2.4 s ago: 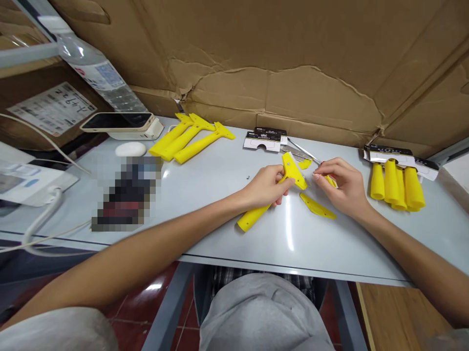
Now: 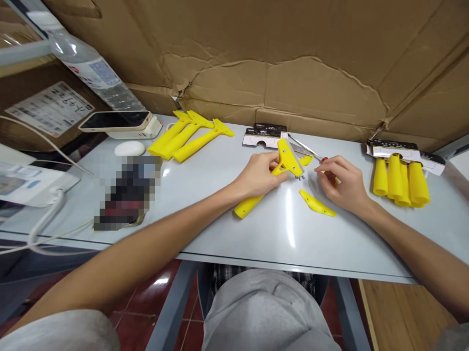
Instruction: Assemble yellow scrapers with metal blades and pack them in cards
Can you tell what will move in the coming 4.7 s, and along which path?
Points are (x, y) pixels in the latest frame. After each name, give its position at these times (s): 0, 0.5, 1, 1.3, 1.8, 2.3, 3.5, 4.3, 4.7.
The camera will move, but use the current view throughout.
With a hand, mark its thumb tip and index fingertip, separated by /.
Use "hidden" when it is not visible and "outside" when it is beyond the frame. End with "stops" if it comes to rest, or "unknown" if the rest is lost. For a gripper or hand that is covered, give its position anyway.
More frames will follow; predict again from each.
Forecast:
yellow scraper: (270, 179) (268, 169) (270, 159) (272, 158) (272, 159) (276, 171) (271, 178) (278, 185) (277, 184)
left hand: (287, 176)/(282, 173) (279, 167)/(278, 140) (273, 160)/(280, 145) (274, 160)/(282, 155) (276, 158)/(286, 154) (280, 173)/(292, 170) (298, 171)/(282, 156) (304, 172)/(290, 162) (296, 169)/(291, 160)
right hand: (322, 174)/(317, 173) (320, 178)/(312, 179) (318, 180)/(312, 181) (318, 181)/(311, 181) (317, 181)/(310, 181) (317, 181)/(310, 181) (314, 184)/(307, 185) (313, 176)/(311, 163) (310, 173)/(308, 159)

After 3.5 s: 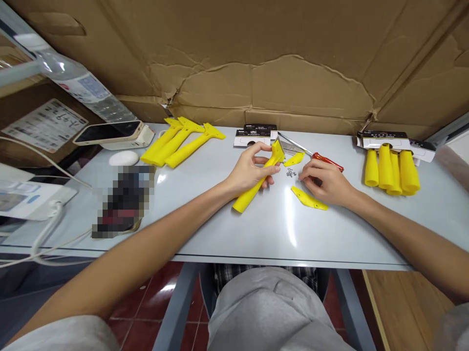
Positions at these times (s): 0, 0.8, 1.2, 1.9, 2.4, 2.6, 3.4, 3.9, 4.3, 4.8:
yellow scraper: (262, 176) (268, 183) (268, 182) (265, 180) (265, 182) (266, 182) (264, 185) (271, 196) (273, 199) (271, 195)
small metal screw: hidden hidden hidden hidden hidden hidden (305, 166) (297, 165) (289, 168) (284, 163)
left hand: (287, 168)/(271, 154) (291, 168)/(279, 160) (285, 167)/(281, 158) (280, 163)/(274, 156) (281, 164)/(274, 157) (281, 164)/(274, 158) (281, 165)/(274, 158) (292, 178)/(283, 170) (295, 182)/(284, 174) (291, 176)/(282, 169)
right hand: (305, 180)/(299, 181) (302, 172)/(300, 159) (300, 170)/(299, 155) (323, 155)/(318, 156) (303, 175)/(298, 175) (299, 173)/(295, 176) (308, 168)/(305, 168) (300, 166)/(296, 166) (292, 171)/(289, 169) (292, 171)/(288, 170)

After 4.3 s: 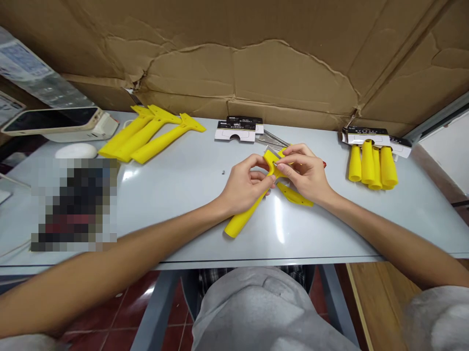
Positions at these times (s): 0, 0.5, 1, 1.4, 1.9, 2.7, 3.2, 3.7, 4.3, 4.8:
yellow scraper: (256, 197) (255, 193) (245, 175) (249, 177) (255, 194) (255, 194) (254, 187) (247, 179) stops
red-handled screwdriver: (286, 144) (286, 144) (286, 144) (286, 144) (286, 144) (286, 144) (286, 144) (296, 150) (312, 135) (334, 127)
black and white packaging card: (238, 130) (238, 130) (238, 130) (238, 130) (238, 130) (238, 130) (238, 130) (238, 130) (238, 130) (229, 132)
small metal screw: (274, 164) (269, 159) (250, 142) (256, 145) hidden hidden (269, 157) (256, 145) stops
left hand: (280, 178)/(268, 170) (276, 173)/(267, 164) (260, 156)/(253, 150) (262, 158)/(255, 151) (278, 175)/(272, 168) (279, 175)/(273, 168) (274, 171)/(267, 162) (262, 157)/(257, 154) stops
right hand: (277, 167)/(274, 165) (277, 166)/(273, 166) (281, 169)/(275, 168) (277, 168)/(273, 171) (278, 162)/(274, 161) (276, 162)/(276, 164) (289, 151)/(285, 156) (310, 154)/(313, 154) (323, 136)/(322, 135) (356, 117)/(363, 123)

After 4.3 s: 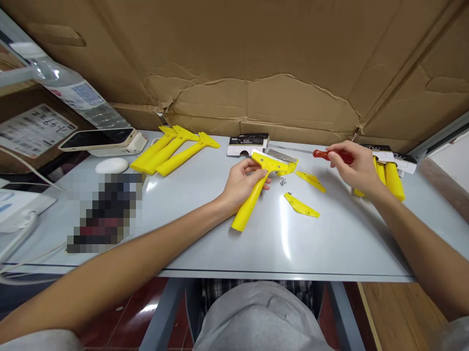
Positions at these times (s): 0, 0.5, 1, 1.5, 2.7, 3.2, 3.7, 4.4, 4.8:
red-handled screwdriver: (316, 153) (335, 147) (334, 150) (333, 151) (333, 151) (333, 151) (334, 151) (339, 107) (341, 104)
right hand: (327, 153)/(325, 152) (356, 137)/(364, 142) (354, 140)/(361, 145) (353, 141)/(359, 147) (349, 139)/(356, 149) unknown

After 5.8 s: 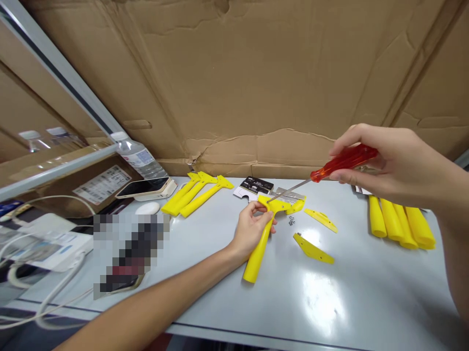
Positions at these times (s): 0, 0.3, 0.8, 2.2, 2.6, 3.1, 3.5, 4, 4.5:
red-handled screwdriver: (314, 176) (316, 178) (314, 183) (316, 189) (315, 188) (321, 178) (320, 177) (317, 180) (315, 188)
right hand: (332, 178)/(335, 161) (334, 180)/(334, 162) (329, 183)/(331, 169) (328, 183)/(333, 169) (333, 195)/(335, 170) (338, 153)/(349, 156) (340, 151)/(353, 156) (333, 160)/(346, 159) (333, 189)/(340, 162)

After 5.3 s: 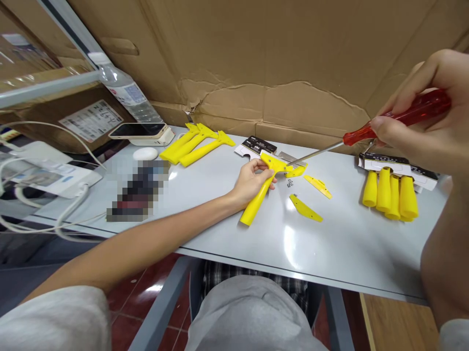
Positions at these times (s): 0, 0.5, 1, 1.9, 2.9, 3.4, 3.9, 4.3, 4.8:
red-handled screwdriver: (347, 139) (341, 142) (339, 146) (337, 147) (336, 151) (336, 153) (333, 148) (331, 144) (333, 143)
right hand: (369, 133)/(391, 115) (365, 133)/(386, 120) (365, 134)/(388, 127) (356, 148)/(367, 127) (350, 152)/(357, 141) (352, 159)/(354, 146) unknown

